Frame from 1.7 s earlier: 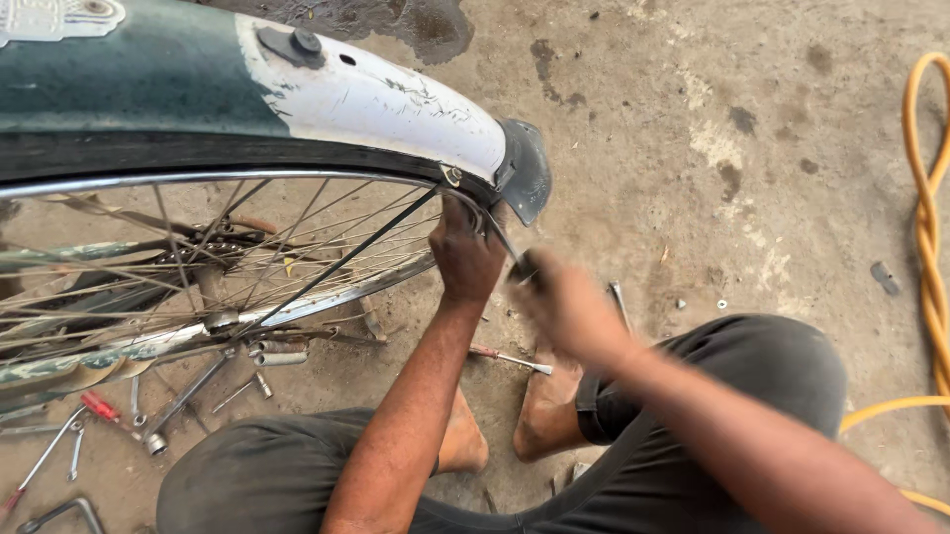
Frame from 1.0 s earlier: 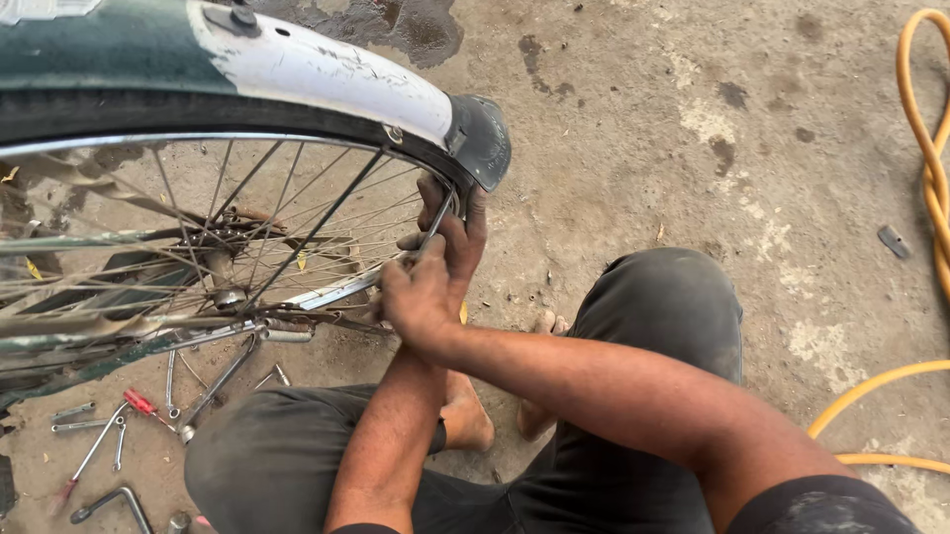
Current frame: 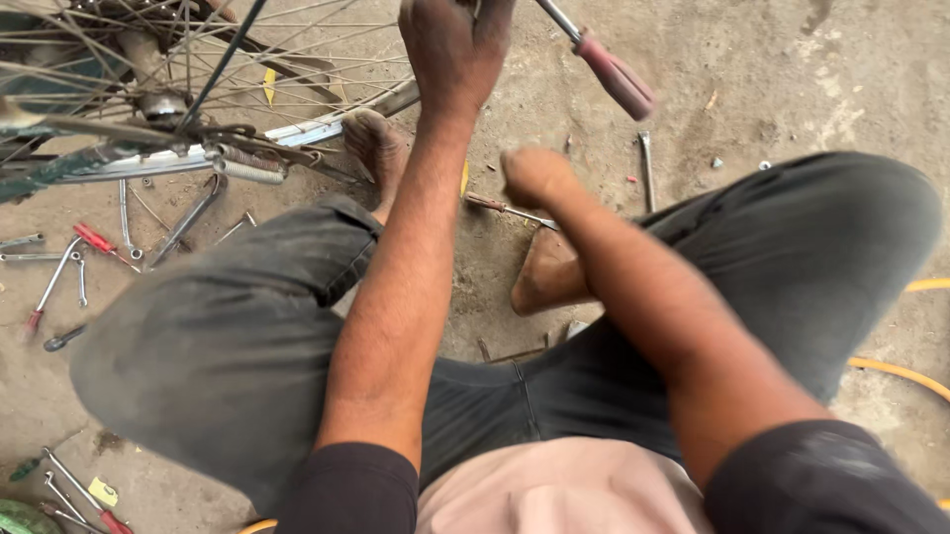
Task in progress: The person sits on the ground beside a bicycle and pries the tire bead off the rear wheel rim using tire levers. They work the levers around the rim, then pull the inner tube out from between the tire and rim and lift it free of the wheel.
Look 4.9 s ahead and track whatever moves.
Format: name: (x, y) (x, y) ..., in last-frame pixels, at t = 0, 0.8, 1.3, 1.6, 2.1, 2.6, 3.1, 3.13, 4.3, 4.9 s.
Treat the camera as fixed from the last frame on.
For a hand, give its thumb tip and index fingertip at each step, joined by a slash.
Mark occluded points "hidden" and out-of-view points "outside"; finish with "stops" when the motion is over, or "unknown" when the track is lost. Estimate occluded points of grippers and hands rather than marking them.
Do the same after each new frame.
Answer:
slim flat-tipped screwdriver lever: (508, 209) (499, 130) (522, 30) (518, 47) (509, 27) (368, 91) hidden hidden hidden (531, 26)
rear bicycle wheel with black tire: (157, 52) (145, 43) (150, 34) (152, 32) (133, 25) (139, 23) (125, 19) (122, 23) (111, 1) (114, 7)
right hand: (519, 182)/(524, 172) (499, 128)/(508, 117) (517, 19)/(535, 30) (496, 15)/(517, 23) (483, 4)/(502, 28) (350, 13)/(357, 41) (409, 84)/(419, 68) (432, 79)/(445, 69) outside (495, 20)/(509, 38)

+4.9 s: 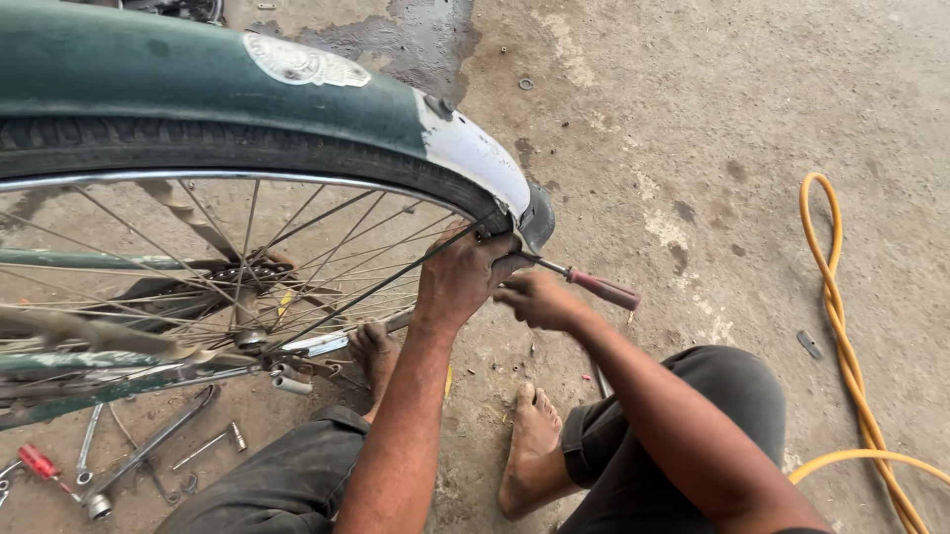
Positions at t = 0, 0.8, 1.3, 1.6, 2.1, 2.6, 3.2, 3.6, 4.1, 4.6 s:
large red-handled screwdriver lever: (573, 274) (573, 274) (573, 274) (573, 274) (556, 296) (516, 321) (439, 292) (433, 308) (438, 292) (436, 299)
slim flat-tipped screwdriver lever: (512, 285) (490, 299) (474, 309) (457, 318) (439, 317) (441, 316) (455, 307) (465, 301) (477, 292) (488, 289)
left hand: (527, 263)/(515, 243) (526, 267)/(512, 249) (499, 362)/(472, 309) (462, 328)/(437, 281) (417, 308)/(419, 286) (420, 311)/(420, 295) (436, 314)/(442, 298) (428, 307)/(431, 290) (446, 326)/(427, 281) (399, 342)/(369, 295)
right hand: (504, 295)/(511, 304) (445, 318)/(439, 332) (453, 317)/(421, 315) (546, 270)/(532, 277) (550, 304)/(537, 309) (505, 318)/(499, 331) (406, 292)/(391, 308) (407, 324)/(440, 334) (397, 339)/(426, 320) (399, 327)/(430, 329)

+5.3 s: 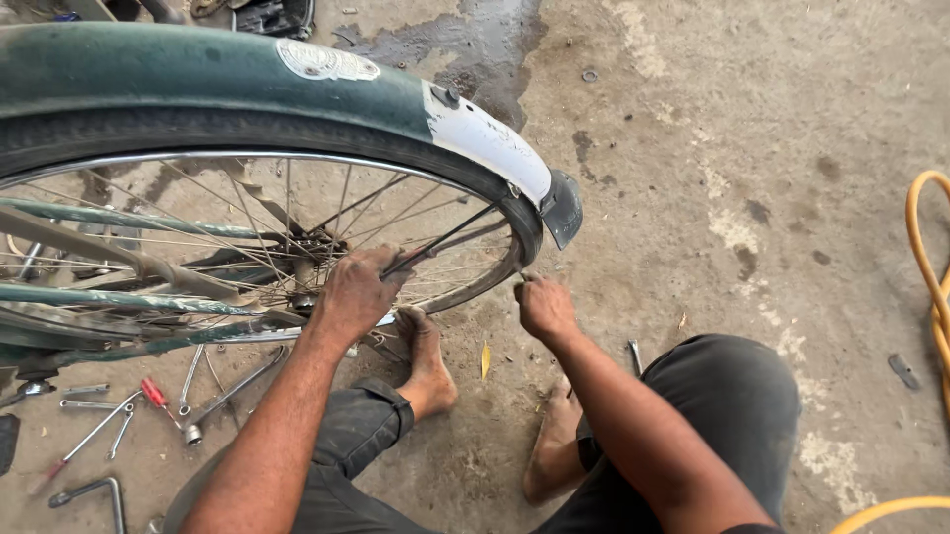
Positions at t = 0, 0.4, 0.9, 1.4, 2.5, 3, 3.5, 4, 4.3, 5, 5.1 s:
large red-handled screwdriver lever: (416, 257) (413, 252) (413, 254) (412, 257) (409, 252) (407, 252) (407, 254) (409, 255) (398, 273) (409, 256) (411, 255)
slim flat-tipped screwdriver lever: (527, 279) (481, 328) (563, 281) (546, 267) (543, 262) (526, 268) (517, 288) (551, 278) (552, 300) (567, 276) (571, 278)
rear bicycle wheel with black tire: (304, 270) (302, 279) (302, 275) (300, 271) (303, 269) (302, 269) (300, 271) (297, 275) (282, 292) (302, 278) (305, 272)
left hand: (408, 273)/(394, 261) (397, 275)/(380, 264) (396, 287)/(384, 273) (400, 288)/(388, 273) (401, 276)/(397, 260) (400, 274)/(394, 258) (397, 276)/(387, 250) (396, 283)/(389, 268) (390, 301)/(386, 287) (403, 278)/(395, 269) (405, 278)/(398, 266)
right hand: (511, 297)/(509, 299) (496, 345)/(487, 336) (560, 289)/(577, 295) (543, 273)/(578, 285) (520, 259)/(563, 288) (510, 262)/(537, 303) (492, 273)/(512, 310) (542, 283)/(562, 287) (542, 310)/(581, 323) (562, 290)/(572, 293) (563, 286)/(569, 288)

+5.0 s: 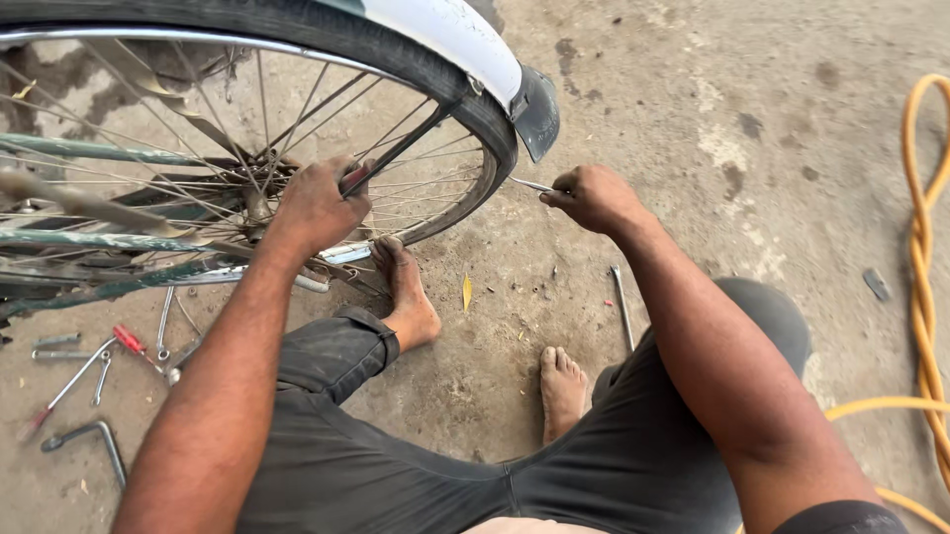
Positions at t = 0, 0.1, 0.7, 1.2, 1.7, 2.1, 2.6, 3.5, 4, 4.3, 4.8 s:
large red-handled screwdriver lever: (370, 168) (373, 167) (369, 176) (363, 166) (365, 145) (365, 152) (359, 162) (351, 157) (354, 158) (339, 160) (324, 157)
slim flat-tipped screwdriver lever: (546, 188) (551, 191) (516, 167) (501, 173) (484, 188) (520, 185) (514, 170) (501, 172) (543, 167) (529, 154) (520, 169)
rear bicycle wheel with black tire: (257, 200) (264, 189) (257, 181) (240, 183) (241, 177) (246, 191) (247, 175) (240, 167) (241, 169) (235, 166) (230, 170)
left hand: (365, 193)/(356, 184) (368, 193)/(359, 181) (359, 199)/(358, 186) (351, 198)/(351, 185) (349, 178)/(338, 167) (358, 193)/(352, 179) (352, 197)/(347, 173) (341, 188)/(342, 165) (343, 189)/(341, 172) (329, 188)/(327, 177) (320, 191)/(317, 185)
right hand: (541, 203)/(551, 207) (542, 199)/(549, 202) (505, 175)/(545, 175) (491, 170)/(529, 205) (461, 171)/(468, 202) (507, 194)/(532, 207) (498, 172)/(535, 183) (482, 168)/(517, 187) (524, 171)/(562, 178) (504, 163)/(552, 165) (492, 170)/(551, 190)

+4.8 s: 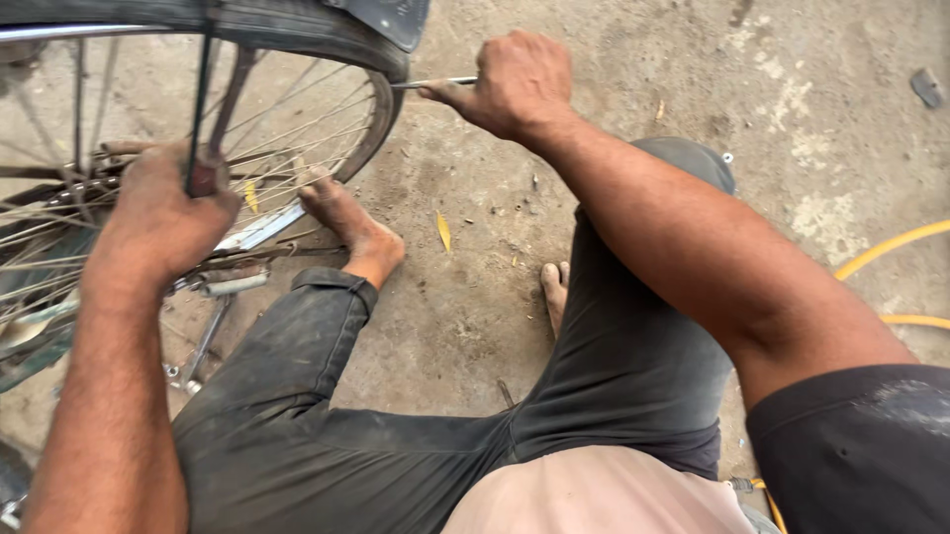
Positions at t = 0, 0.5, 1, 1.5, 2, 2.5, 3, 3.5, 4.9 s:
large red-handled screwdriver lever: (209, 153) (204, 165) (229, 148) (234, 142) (243, 138) (259, 134) (252, 116) (167, 140) (123, 116)
slim flat-tipped screwdriver lever: (457, 82) (411, 113) (339, 171) (442, 124) (459, 96) (421, 125) (393, 166) (388, 195) (354, 153)
rear bicycle wheel with black tire: (101, 215) (108, 217) (121, 216) (119, 230) (121, 215) (118, 214) (112, 223) (101, 244) (65, 236)
left hand: (225, 198)/(219, 188) (226, 204)/(216, 196) (243, 180)/(227, 155) (248, 181)/(227, 151) (253, 174)/(242, 160) (257, 176)/(245, 154) (248, 156)/(221, 141) (248, 151)/(157, 140) (161, 109)/(142, 130)
right hand: (423, 96)/(504, 97) (414, 118)/(463, 165) (315, 166)/(318, 185) (430, 135)/(462, 135) (428, 111)/(480, 110) (399, 103)/(444, 147) (360, 165)/(368, 174) (380, 211)/(400, 205) (327, 160)/(331, 172)

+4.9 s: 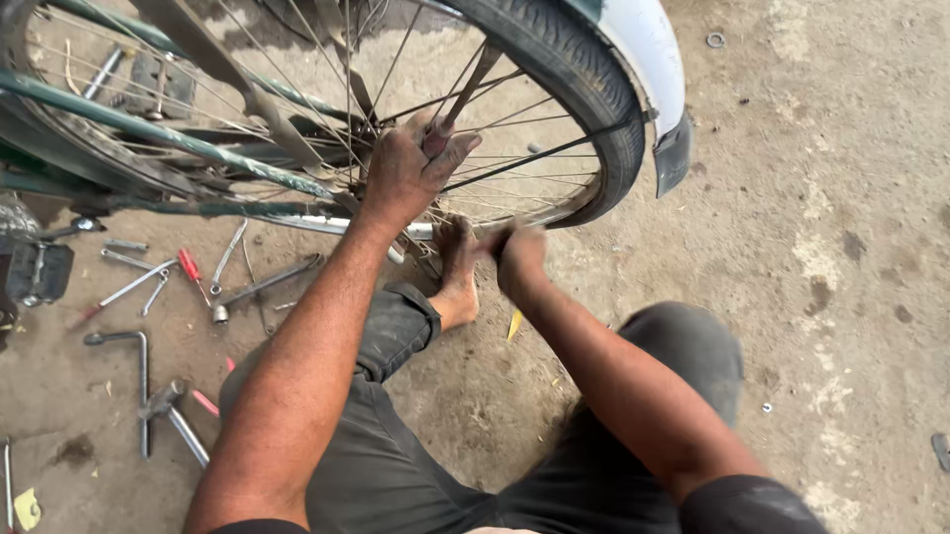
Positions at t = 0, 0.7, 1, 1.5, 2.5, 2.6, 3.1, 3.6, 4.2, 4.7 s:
large red-handled screwdriver lever: (447, 125) (375, 117) (407, 68) (408, 86) (550, 278) (539, 315) (560, 377) stops
slim flat-tipped screwdriver lever: (512, 230) (615, 233) (626, 197) (582, 214) (642, 223) (644, 234) (642, 226) (625, 202) (547, 231) (619, 222)
rear bicycle wheel with black tire: (359, 160) (363, 168) (351, 162) (358, 155) (376, 162) (380, 162) (387, 169) (390, 159) (386, 171) (381, 178)
left hand: (484, 137)/(447, 137) (438, 85)/(398, 109) (428, 59)/(390, 27) (398, 52)/(401, 59) (545, 283)/(521, 266) (535, 320)/(519, 306) (544, 186)/(526, 161) (524, 184)/(507, 133) (538, 192)/(510, 128) (501, 120)/(437, 106)
right hand: (491, 222)/(486, 232) (608, 236)/(612, 236) (608, 193)/(636, 218) (571, 177)/(572, 209) (634, 235)/(640, 230) (642, 243)/(648, 240) (636, 230)/(638, 239) (611, 203)/(639, 228) (544, 210)/(538, 218) (603, 226)/(607, 238)

